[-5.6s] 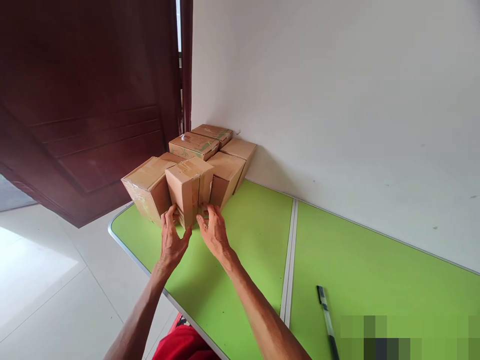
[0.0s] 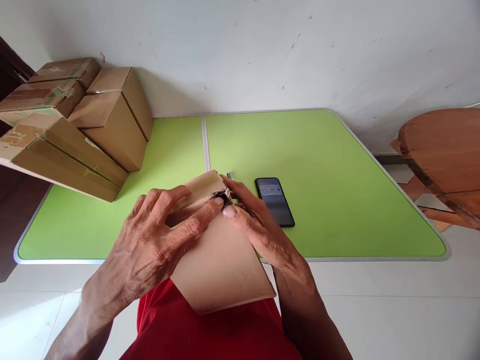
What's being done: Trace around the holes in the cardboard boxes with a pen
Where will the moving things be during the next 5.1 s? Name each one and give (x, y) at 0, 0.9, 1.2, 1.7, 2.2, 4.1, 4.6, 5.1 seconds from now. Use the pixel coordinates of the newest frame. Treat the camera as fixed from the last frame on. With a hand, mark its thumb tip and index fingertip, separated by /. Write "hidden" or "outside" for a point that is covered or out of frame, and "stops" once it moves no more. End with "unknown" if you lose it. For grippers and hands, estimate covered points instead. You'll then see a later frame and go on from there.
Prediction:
cardboard box with a torn corner hole: (217, 250) (180, 241) (194, 246) (199, 251) (198, 250) hidden hidden (144, 274)
black and clear pen: (229, 177) (229, 177) (229, 177) (234, 185) (302, 248) (239, 198) stops
black smartphone: (275, 201) (275, 201) (275, 201) (275, 201) (275, 201) (277, 195) (312, 205) hidden
left hand: (188, 223)/(215, 206) (166, 242)/(168, 184) unknown

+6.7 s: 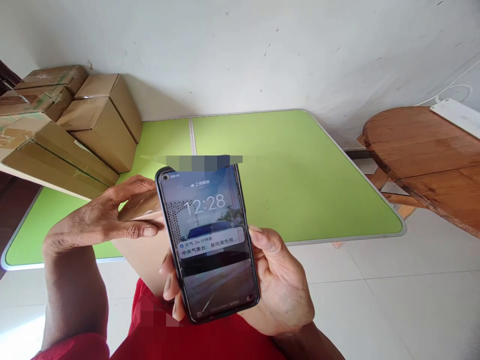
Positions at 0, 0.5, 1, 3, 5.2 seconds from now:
cardboard box with a round hole: (51, 160) (51, 160) (51, 160) hidden (118, 172)
cardboard box with a torn corner hole: (146, 245) (187, 236) (201, 227) (327, 86) (306, 86)
black smartphone: (208, 240) (268, 198) (254, 201) (253, 206) (253, 206)
left hand: (154, 226)/(161, 189) (146, 219)/(155, 183) (156, 219)/(168, 183) unknown
right hand: (246, 216)/(221, 239) (271, 188)/(252, 194) (259, 196)/(259, 202) (294, 117)/(321, 109) (143, 162)/(141, 164)

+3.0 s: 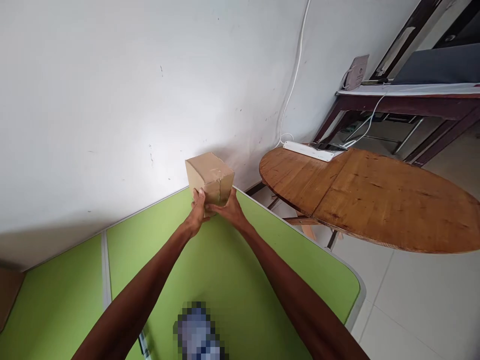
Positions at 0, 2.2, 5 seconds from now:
cardboard box with a torn corner hole: (209, 180) (201, 186) (201, 186)

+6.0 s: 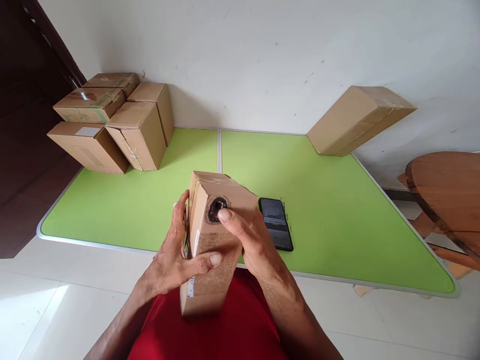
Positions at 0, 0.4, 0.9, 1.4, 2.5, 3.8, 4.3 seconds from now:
cardboard box with a round hole: (214, 240) (206, 241) (215, 235) hidden (211, 233) (200, 243) (200, 242)
black and clear pen: hidden hidden (248, 188) (248, 188) (255, 237) (237, 192) (245, 201)
black smartphone: (275, 223) (275, 223) (275, 223) (275, 223) (275, 223) (275, 223) (276, 212)
left hand: (219, 249)/(194, 190) (204, 211)/(185, 172) unknown
right hand: (212, 206)/(215, 178) (195, 219)/(205, 181) (201, 215)/(220, 177) (238, 196)/(241, 186) (232, 224)/(221, 215) (236, 201)/(238, 209) (256, 217)/(272, 215)

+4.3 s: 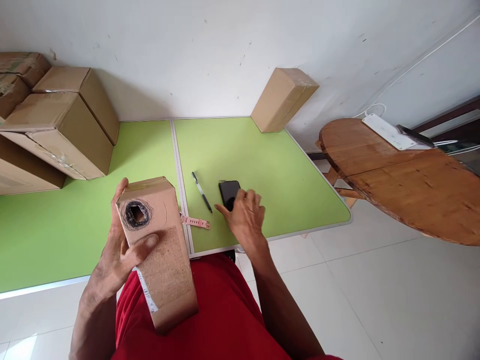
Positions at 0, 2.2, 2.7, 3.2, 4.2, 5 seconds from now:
cardboard box with a round hole: (157, 252) hidden hidden (167, 251) (167, 204) (311, 111)
black smartphone: (231, 196) (135, 274) (159, 266) (238, 203) (233, 205) (233, 205)
right hand: (218, 204)/(232, 198) (185, 241)/(185, 235) (197, 230)/(189, 250) (241, 188)/(224, 197) (169, 261)/(193, 185) (276, 135)/(317, 128)

